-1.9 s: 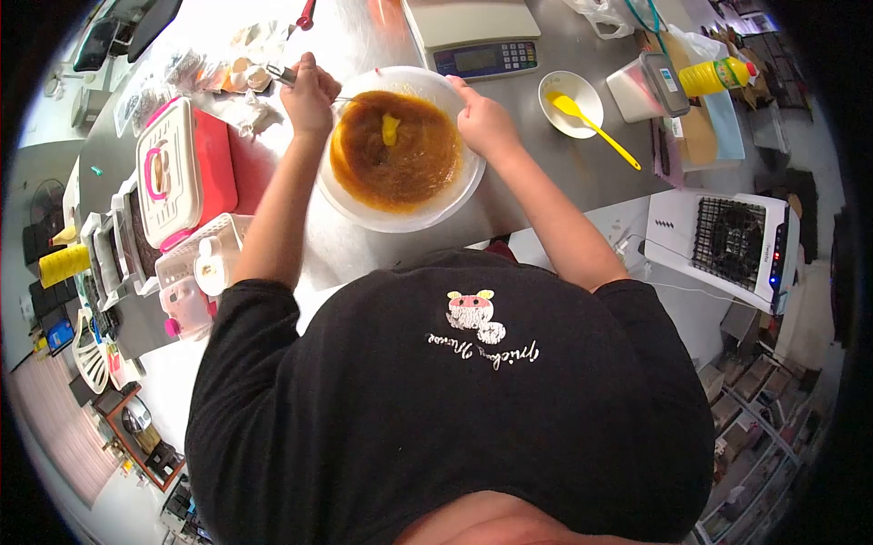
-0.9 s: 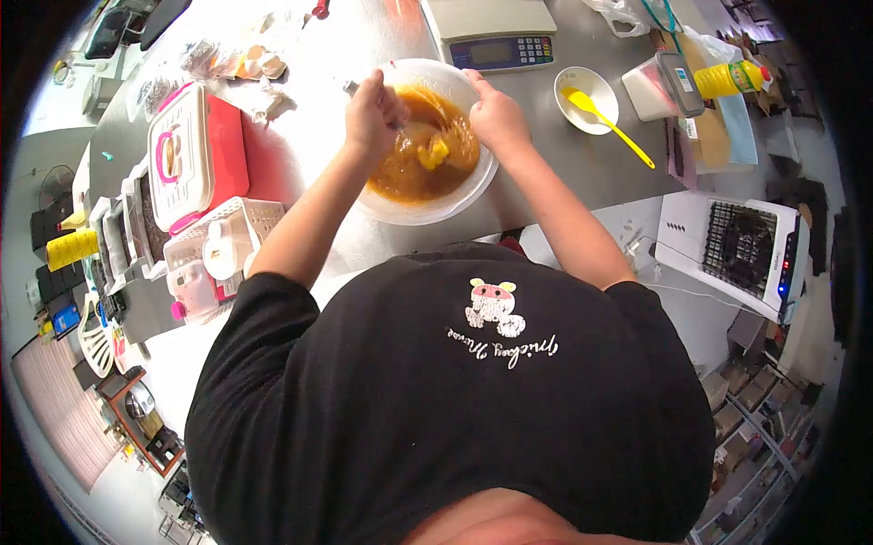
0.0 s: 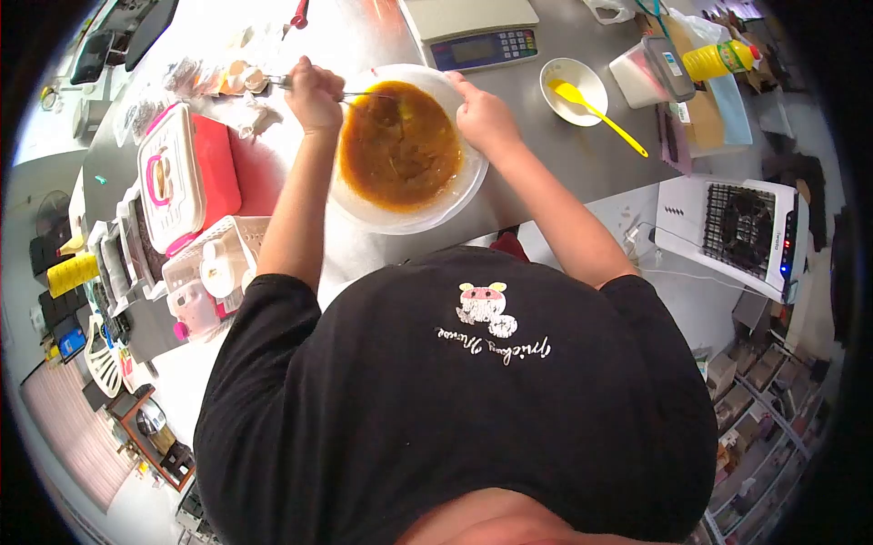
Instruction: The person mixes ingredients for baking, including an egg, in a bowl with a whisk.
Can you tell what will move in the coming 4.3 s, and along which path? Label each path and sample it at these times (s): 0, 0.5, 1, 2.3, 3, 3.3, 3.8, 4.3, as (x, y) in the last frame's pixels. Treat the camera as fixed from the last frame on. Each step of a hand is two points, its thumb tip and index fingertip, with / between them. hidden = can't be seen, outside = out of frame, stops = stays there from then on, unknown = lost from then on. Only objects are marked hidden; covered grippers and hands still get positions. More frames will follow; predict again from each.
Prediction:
metal whisk: (341, 93) (370, 97) (361, 134) (353, 151) (372, 150) (401, 152) (399, 158) (347, 213)
large white mixing bowl: (405, 150) (403, 152) (415, 164) (410, 166) (407, 175) (411, 171) (407, 173) (404, 174)
left hand: (302, 64)/(312, 87) (347, 49)/(355, 67) (372, 83)/(369, 102) (344, 102)/(346, 120) (377, 94)/(373, 114) (373, 107)/(375, 126) (396, 122)/(393, 153) (304, 173)/(316, 203)
right hand: (467, 107)/(448, 76) (460, 102)/(439, 75) (467, 109)/(444, 81) (463, 110)/(443, 82) (454, 113)/(430, 89) (456, 112)/(433, 87) (450, 115)/(428, 90) (451, 114)/(427, 90)

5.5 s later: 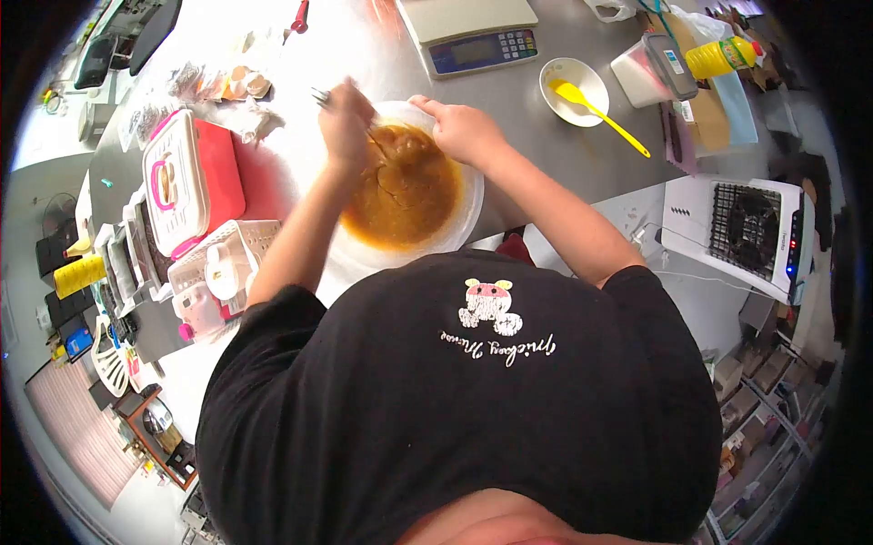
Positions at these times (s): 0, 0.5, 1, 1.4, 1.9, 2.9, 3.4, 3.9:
metal whisk: (368, 134) (368, 176) (327, 137) (331, 120) (370, 160) (362, 208) (357, 208) (407, 215)
large white mixing bowl: (402, 185) (414, 185) (407, 184) (399, 181) (401, 179) (398, 159) stops
left hand: (349, 82)/(352, 104) (364, 124)/(364, 148) (299, 77)/(303, 107) (302, 78)/(311, 102) (349, 124)/(352, 153) (348, 192)/(360, 210) (336, 207)/(324, 207) (414, 248)/(382, 250)
right hand: (442, 125)/(416, 102) (449, 119)/(422, 98) (448, 123)/(421, 101) (446, 123)/(420, 99) (446, 125)/(422, 102) (459, 114)/(442, 84) (535, 113)/(509, 90) (582, 142)/(555, 143)

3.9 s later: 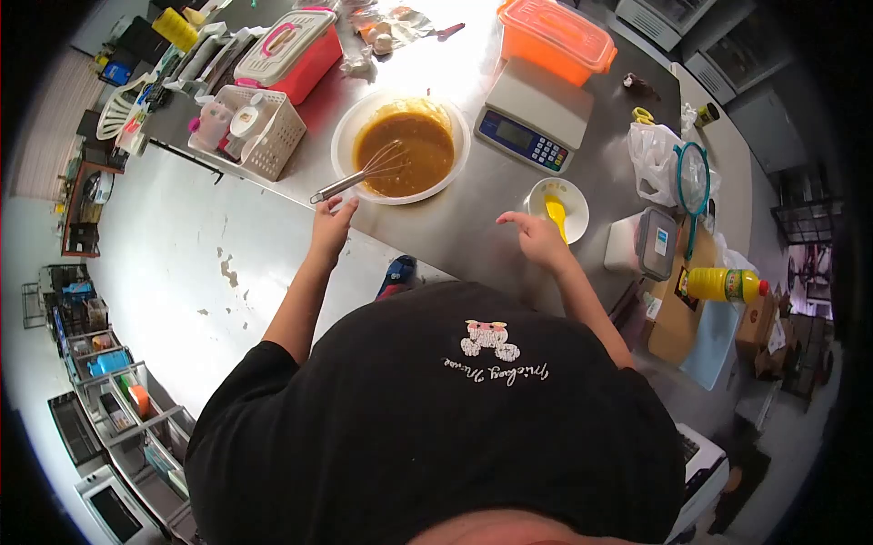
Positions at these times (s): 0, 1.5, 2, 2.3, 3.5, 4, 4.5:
clear bottle of amber liquid: (263, 116) (263, 116) (263, 116) (260, 117) (312, 135) (343, 160) (334, 181)
small white bottle cap: (255, 99) (255, 99) (255, 99) (256, 101) (353, 87) (385, 120) (424, 123)
left hand: (353, 200)/(338, 190) (387, 249)/(377, 233) (284, 214)/(286, 207) (232, 202)/(236, 196) (287, 167)/(326, 121) (331, 198)/(346, 138) (303, 211)/(359, 179)
right hand: (524, 233)/(503, 219) (507, 244)/(492, 243) (279, 122)/(269, 98) (252, 114)/(257, 99) (357, 96)/(307, 54) (402, 139)/(381, 115) (425, 139)/(426, 145)

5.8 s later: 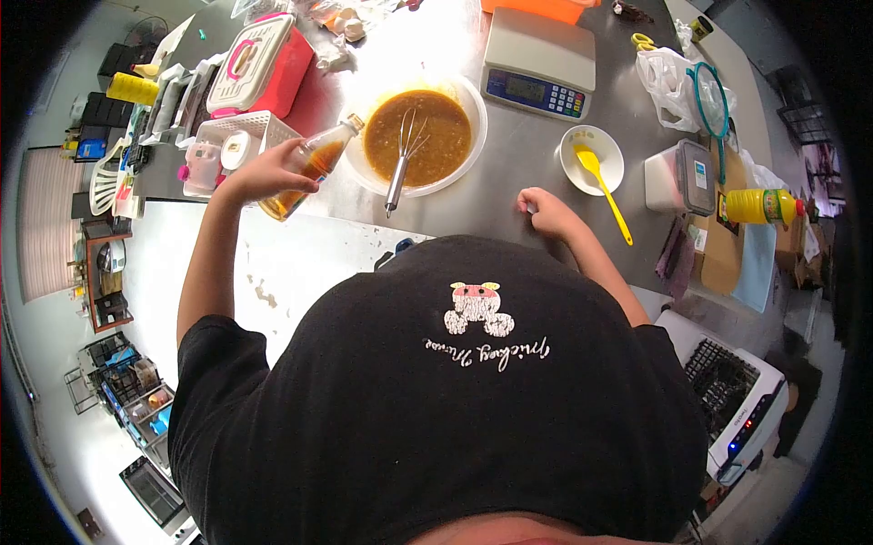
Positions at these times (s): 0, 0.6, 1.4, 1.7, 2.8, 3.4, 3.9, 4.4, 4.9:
clear bottle of amber liquid: (310, 168) (308, 165) (307, 159) (310, 152) (335, 160) (300, 183) (295, 164) (300, 156) (306, 148)
small white bottle cap: (529, 207) (529, 206) (529, 205) (529, 205) (465, 145) (417, 126) (485, 182) (509, 193) (453, 158)
left hand: (314, 192)/(302, 144) (312, 187)/(301, 142) (310, 182)/(302, 139) (313, 176)/(304, 132) (345, 199)/(327, 136) (306, 209)/(303, 164) (297, 180)/(300, 141) unknown
right hand: (540, 220)/(529, 212) (542, 219)/(530, 210) (537, 218)/(528, 212) (537, 216)/(528, 210) (485, 160)/(465, 140) (449, 135)/(433, 109) (505, 194)/(499, 172) (522, 205)/(519, 182) (475, 171)/(468, 144)

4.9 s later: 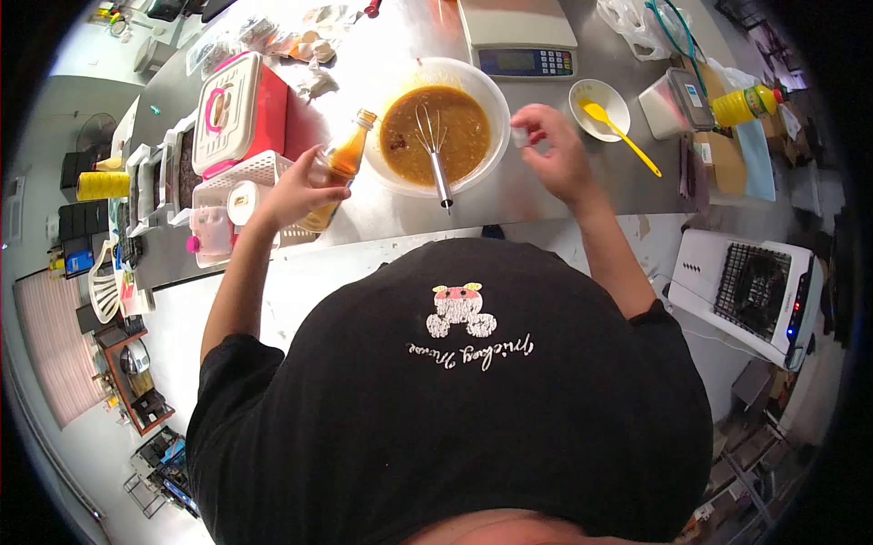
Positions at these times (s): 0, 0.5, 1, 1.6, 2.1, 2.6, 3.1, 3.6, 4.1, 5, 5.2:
clear bottle of amber liquid: (336, 172) (333, 206) (263, 227) (219, 247) (217, 263) (201, 213) (199, 214) (204, 202) (208, 203) hidden hidden
small white bottle cap: (520, 135) (337, 156) (254, 198) (198, 223) (196, 208) (185, 186) (190, 181) hidden hidden hidden hidden
clear plastic tub of white powder: hidden (137, 303) (137, 303) (137, 303) (137, 303) (137, 303) (137, 303) (137, 303) (137, 303) (111, 278) (118, 273)
round cream lid: hidden hidden hidden hidden (110, 329) (110, 329) (110, 329) hidden hidden (97, 282) (96, 281)
left hand: (345, 196)/(319, 153) (339, 246)/(319, 183) (268, 263)/(232, 215) (226, 290)/(218, 236) (216, 293)/(226, 235) (209, 238)/(163, 233) (175, 279)/(154, 278) (137, 244)/(134, 238) (142, 273)/(135, 266) (110, 283)/(96, 285) (114, 282)/(98, 268)
right hand: (529, 145)/(519, 121) (350, 159)/(331, 150) (244, 197)/(248, 194) (186, 228)/(189, 231) (186, 213)/(185, 217) (176, 193)/(177, 187) (185, 187)/(181, 184) (213, 166)/(214, 160) (215, 169)/(216, 161) (98, 261)/(85, 248) (103, 290)/(94, 272)

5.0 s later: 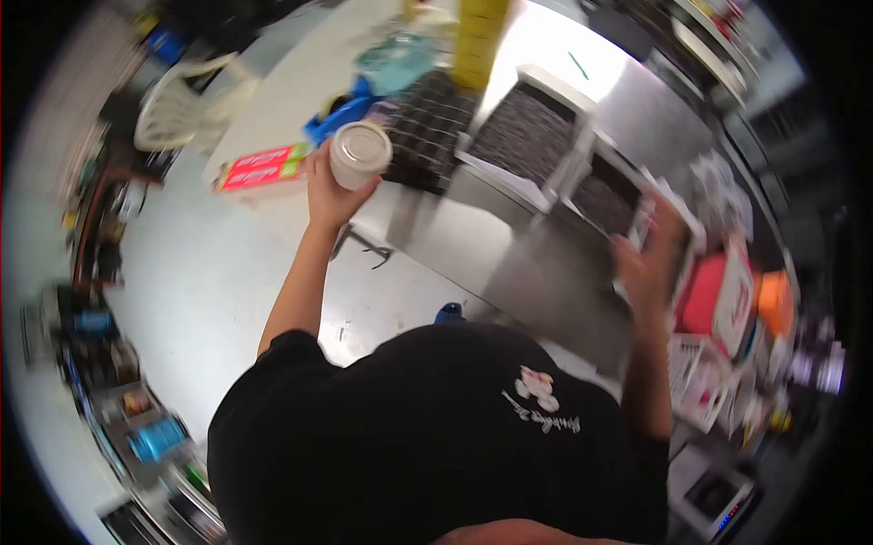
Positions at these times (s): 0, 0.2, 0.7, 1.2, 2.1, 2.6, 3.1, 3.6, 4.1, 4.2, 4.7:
clear plastic tub of white powder: (356, 162) (508, 240) (641, 376) (712, 424) (770, 417) (773, 414) (768, 411) (762, 406) (761, 424) (758, 428) (754, 431)
round cream lid: (362, 146) (549, 241) (707, 448) (700, 427) (702, 393) stops
left hand: (373, 181)/(331, 140) (527, 269)/(540, 201) (662, 397)/(673, 396) (710, 460)/(742, 423) (775, 427)/(793, 418) (773, 442)/(778, 436) (768, 424)/(771, 419) (767, 419)/(767, 413) (748, 411)/(748, 405) stops
right hand: (619, 240)/(649, 192) (532, 274)/(553, 210) (677, 476)/(709, 442) (694, 435)/(713, 427) (774, 429)/(787, 431) (776, 427)/(785, 430) (772, 424)/(780, 425) (761, 422)/(774, 419) (755, 438)/(769, 438) (753, 441)/(766, 441) (749, 444)/(762, 444)

